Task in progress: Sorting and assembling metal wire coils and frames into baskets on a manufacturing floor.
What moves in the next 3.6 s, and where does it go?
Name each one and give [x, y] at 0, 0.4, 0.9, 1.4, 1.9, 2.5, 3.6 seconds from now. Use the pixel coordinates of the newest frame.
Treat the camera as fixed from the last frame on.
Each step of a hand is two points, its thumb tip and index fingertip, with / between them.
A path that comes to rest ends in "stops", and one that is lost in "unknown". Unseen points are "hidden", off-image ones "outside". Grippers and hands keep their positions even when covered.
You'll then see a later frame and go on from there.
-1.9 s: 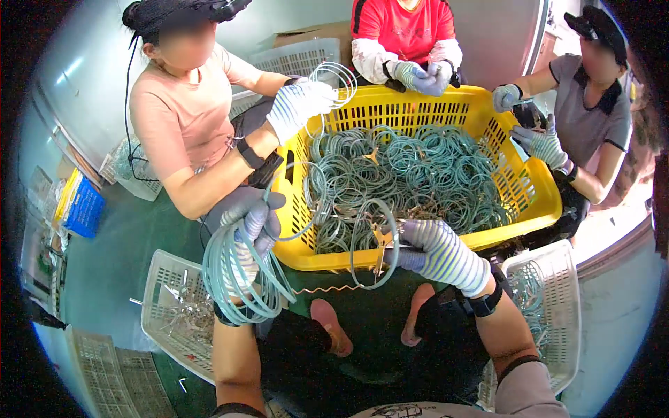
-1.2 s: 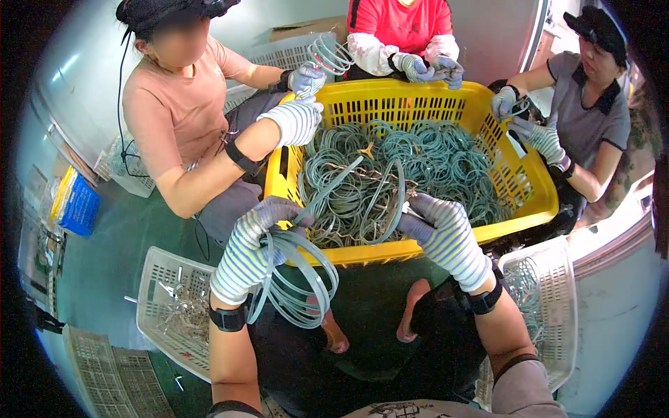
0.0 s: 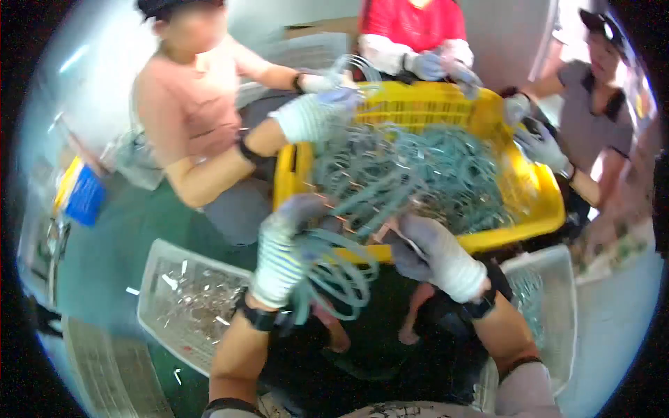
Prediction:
bundle of light blue rings: [332, 274] [371, 259] [342, 278] [366, 270] [362, 259] [368, 263] [350, 263]
three-pronged metal ring frame: [385, 204] [445, 178] [403, 187] [405, 196] [409, 191] [457, 195] [446, 189]
single light blue ring: [363, 196] [374, 193] [388, 188] [402, 182] [401, 179] [466, 183] [445, 175]
left hand: [336, 230]/[332, 206] [379, 220]/[370, 180] [355, 218]/[359, 183] [362, 229]/[372, 203] [354, 217]/[349, 182] [357, 226]/[361, 195] [348, 215]/[351, 188]
right hand: [406, 225]/[390, 242] [450, 215]/[446, 201] [434, 216]/[429, 224] [423, 213]/[422, 229] [440, 202]/[400, 225] [428, 217]/[403, 226] [426, 215]/[417, 237]

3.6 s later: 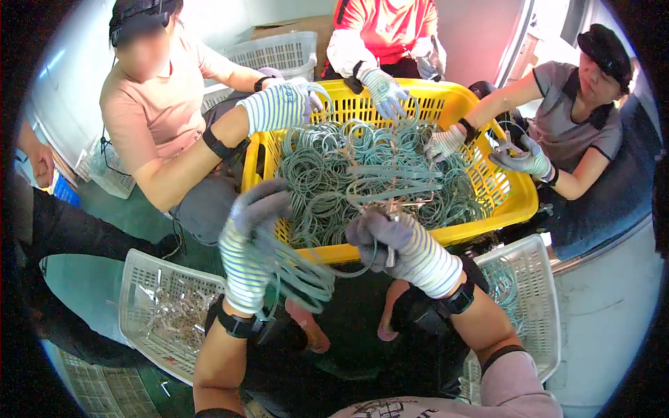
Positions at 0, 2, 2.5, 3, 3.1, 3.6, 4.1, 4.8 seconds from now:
bundle of light blue rings: [296, 274] [271, 283] [300, 278] [304, 289] [305, 290] [285, 279] [282, 283] [289, 274]
three-pronged metal ring frame: [393, 188] [330, 208] [344, 203] [346, 209] [346, 210] [353, 206] [356, 203] [346, 188]
left hand: [289, 224]/[289, 195] [258, 231]/[263, 211] [304, 233]/[293, 188] [312, 243]/[316, 226] [314, 245]/[319, 229] [295, 243]/[292, 222] [291, 243]/[289, 213] [277, 220]/[255, 178]
right hand: [372, 218]/[366, 240] [350, 242]/[348, 222] [367, 236]/[367, 225] [363, 239]/[357, 229] [360, 242]/[354, 233] [380, 235]/[382, 243] [382, 226]/[381, 240] [374, 210]/[371, 216]

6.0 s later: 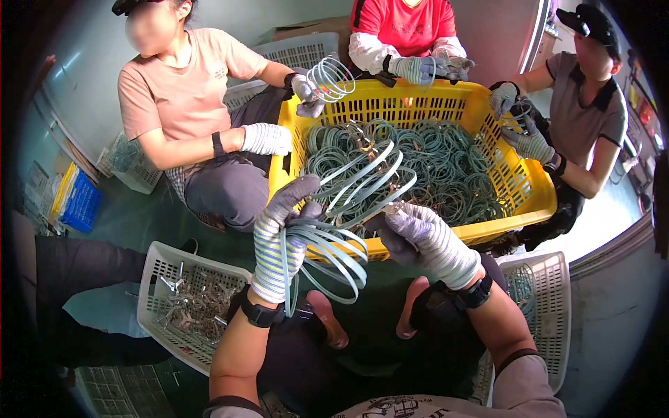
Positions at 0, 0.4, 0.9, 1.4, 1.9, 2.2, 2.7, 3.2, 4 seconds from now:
bundle of light blue rings: [324, 261] [326, 263] [337, 267] [322, 280] [328, 280] [260, 245] [309, 269] [316, 271] [328, 277]
three-pronged metal ring frame: [368, 190] [369, 191] [399, 215] [438, 166] [436, 162] [382, 197] [365, 206] [364, 210] [371, 196]
single light blue ring: hidden hidden hidden [372, 217] [371, 220] [299, 179] [328, 184] [336, 190] [350, 186]
left hand: [313, 213]/[310, 184] [322, 222]/[323, 193] [326, 222]/[334, 198] [327, 240]/[346, 217] [337, 246]/[339, 235] [265, 186]/[274, 181] [311, 223]/[311, 209] [312, 228]/[317, 208] [328, 237]/[334, 206]
right hand: [395, 211]/[373, 225] [396, 209]/[372, 225] [378, 260]/[356, 244] [417, 190]/[401, 204] [412, 190]/[400, 205] [397, 230]/[386, 198] [386, 232]/[382, 210] [390, 232]/[387, 211] [394, 221]/[392, 205]

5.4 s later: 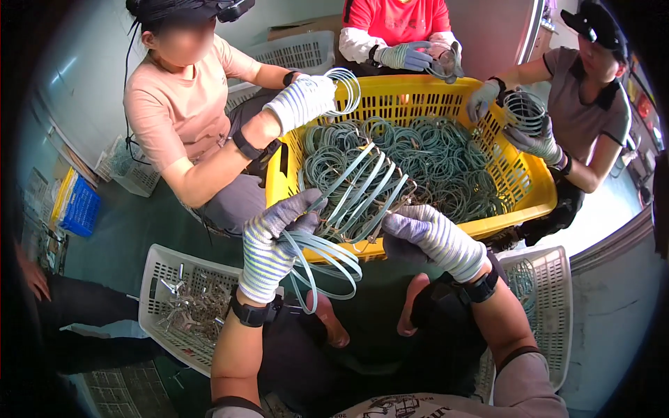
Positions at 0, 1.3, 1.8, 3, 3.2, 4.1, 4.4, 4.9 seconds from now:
bundle of light blue rings: [322, 268] [322, 260] [268, 274] [305, 268] [305, 258] [304, 260] [309, 265] [308, 265]
three-pronged metal ring frame: [364, 196] [408, 166] [431, 150] [361, 192] [364, 190] [350, 192] stops
single light blue ring: [343, 176] [406, 140] [433, 126] hidden hidden hidden hidden hidden
single light blue ring: hidden hidden [357, 199] [330, 176] [329, 160] [324, 175] stops
left hand: [315, 220]/[317, 196] [307, 206]/[313, 189] [312, 214]/[325, 216] [306, 222]/[305, 185] [298, 213]/[299, 183] [299, 220]/[295, 197] [311, 227]/[301, 182] [307, 222]/[300, 184]
right hand: [390, 218]/[390, 243] [395, 205]/[385, 223] [414, 188]/[392, 195] [392, 216]/[387, 197] [398, 213]/[389, 207] [388, 208]/[388, 223] stops

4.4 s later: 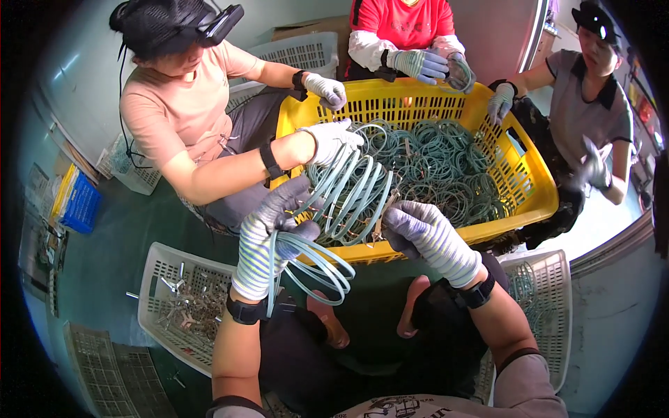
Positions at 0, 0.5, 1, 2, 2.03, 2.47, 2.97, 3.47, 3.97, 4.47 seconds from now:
bundle of light blue rings: [310, 269] [310, 269] [306, 254] [312, 258] [311, 256] [285, 234] [276, 235] [296, 243] [259, 254] [157, 333]
three-pronged metal ring frame: [353, 194] [352, 195] [360, 181] [355, 184] [355, 184] [442, 124] [589, 269] [542, 279] [533, 284] hidden
single light blue ring: [327, 180] [327, 180] [340, 157] [334, 161] [334, 163] hidden hidden hidden hidden hidden
left hand: [313, 230]/[303, 185] [309, 225]/[302, 186] [299, 206]/[291, 176] [301, 220]/[298, 189] [298, 221]/[296, 191] [259, 218]/[258, 171] [261, 192]/[272, 180] [286, 212]/[284, 177] [258, 198]/[263, 183] [136, 295]/[150, 279]
right hand: [392, 211]/[391, 232] [392, 210]/[390, 232] [408, 201]/[385, 225] [400, 208]/[380, 232] [398, 209]/[379, 233] [472, 167]/[443, 204] [581, 289]/[573, 282] [539, 295]/[537, 298] [555, 288]/[550, 290] unknown

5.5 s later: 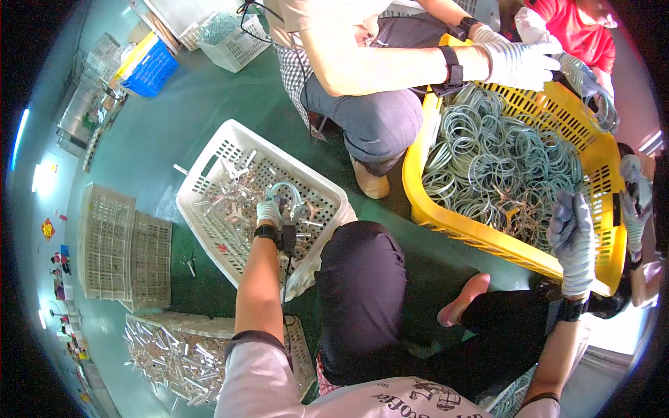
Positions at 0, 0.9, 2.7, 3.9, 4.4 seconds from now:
bundle of light blue rings: [283, 201] [242, 247] [278, 198] [262, 231] [224, 259]
left hand: [279, 195]/[280, 196] [241, 230]/[243, 223] [289, 193]/[293, 183] [268, 225]/[270, 225] [225, 243]/[230, 248]

